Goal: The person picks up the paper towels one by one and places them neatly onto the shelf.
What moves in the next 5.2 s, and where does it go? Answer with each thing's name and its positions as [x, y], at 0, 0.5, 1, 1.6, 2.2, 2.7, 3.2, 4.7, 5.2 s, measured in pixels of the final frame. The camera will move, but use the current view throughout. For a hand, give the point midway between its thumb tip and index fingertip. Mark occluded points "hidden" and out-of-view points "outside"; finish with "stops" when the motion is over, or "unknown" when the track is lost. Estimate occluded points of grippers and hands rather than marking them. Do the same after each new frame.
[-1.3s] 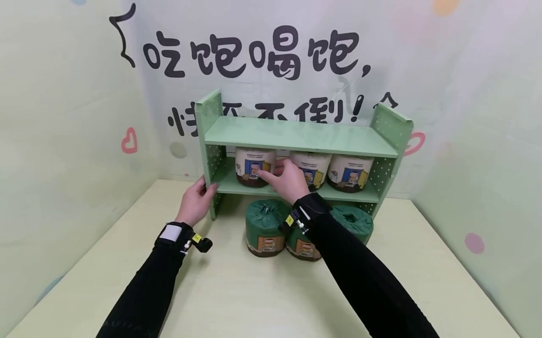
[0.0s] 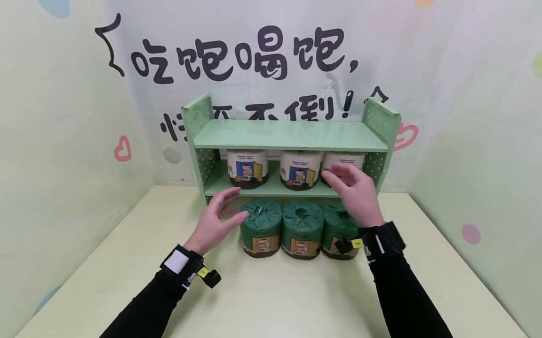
green-wrapped paper roll: [261, 228] [261, 228] [261, 228] [259, 231] [257, 231] [256, 231] [252, 227] [280, 164] [294, 135]
left hand: [234, 201] [240, 214] [243, 219] [245, 224] [246, 225] [244, 224] [239, 220] [264, 155] [278, 125]
right hand: [317, 169] [360, 159] [373, 169] [362, 180] stops

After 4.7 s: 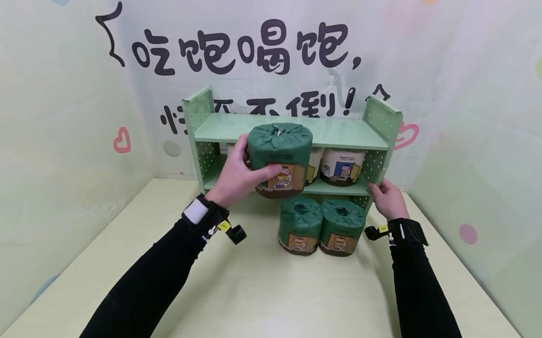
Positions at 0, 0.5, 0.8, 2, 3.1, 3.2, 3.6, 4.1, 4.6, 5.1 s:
green-wrapped paper roll: [280, 160] [295, 131] [300, 123] [322, 114] [343, 111] stops
left hand: [265, 150] [279, 120] [286, 114] [307, 107] [319, 114] [317, 116] [302, 136] [293, 169] [280, 198] [281, 211]

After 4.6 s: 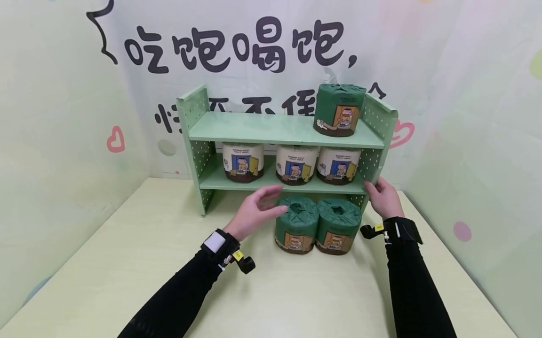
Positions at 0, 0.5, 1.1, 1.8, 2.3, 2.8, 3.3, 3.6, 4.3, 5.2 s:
green-wrapped paper roll: [296, 225] [296, 225] [296, 226] [295, 228] [294, 228] [294, 229] [294, 227] [294, 224] [289, 205] [285, 151]
left hand: [276, 197] [277, 211] [281, 219] [281, 221] [282, 222] [281, 222] [280, 217] [279, 214] [274, 196] [267, 138]

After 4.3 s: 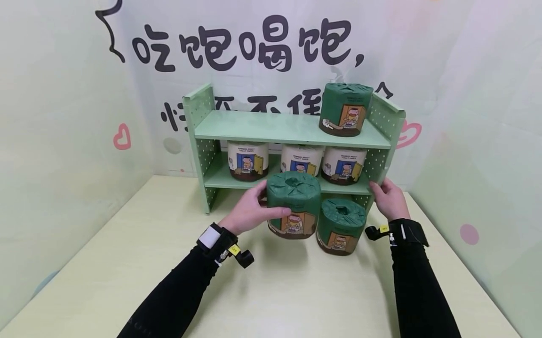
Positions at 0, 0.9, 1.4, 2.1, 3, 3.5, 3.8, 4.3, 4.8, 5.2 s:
green-wrapped paper roll: [293, 205] [290, 150] [283, 125] [284, 120] [288, 110] [290, 107] stops
left hand: [279, 195] [272, 137] [264, 115] [262, 110] [269, 103] [271, 100] [274, 100] [269, 102] [274, 112] [288, 141]

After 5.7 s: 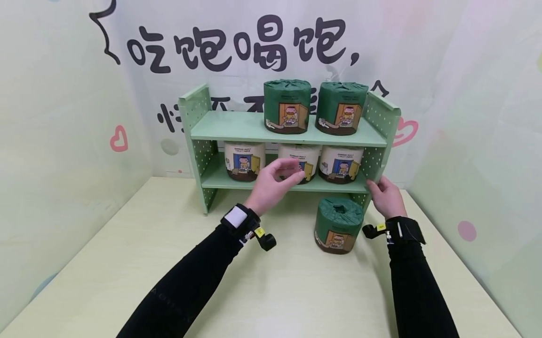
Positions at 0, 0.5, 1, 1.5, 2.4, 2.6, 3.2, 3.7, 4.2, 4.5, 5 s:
green-wrapped paper roll: [338, 224] [338, 224] [338, 224] [338, 224] [333, 226] [330, 228] [321, 233] [316, 227] [308, 212] [298, 202] [276, 176]
left hand: [293, 168] [296, 182] [299, 191] [311, 202] [317, 217] [315, 217] [307, 221] [301, 212] [294, 198] [283, 187] [256, 161]

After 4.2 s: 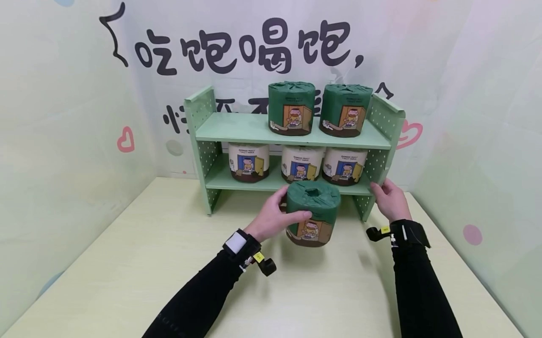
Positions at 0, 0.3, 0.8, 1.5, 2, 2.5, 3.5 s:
green-wrapped paper roll: [312, 213] [301, 203] [279, 178] [245, 130] [236, 118] [237, 112] [237, 107]
left hand: [297, 199] [286, 188] [260, 162] [226, 114] [218, 102] stops

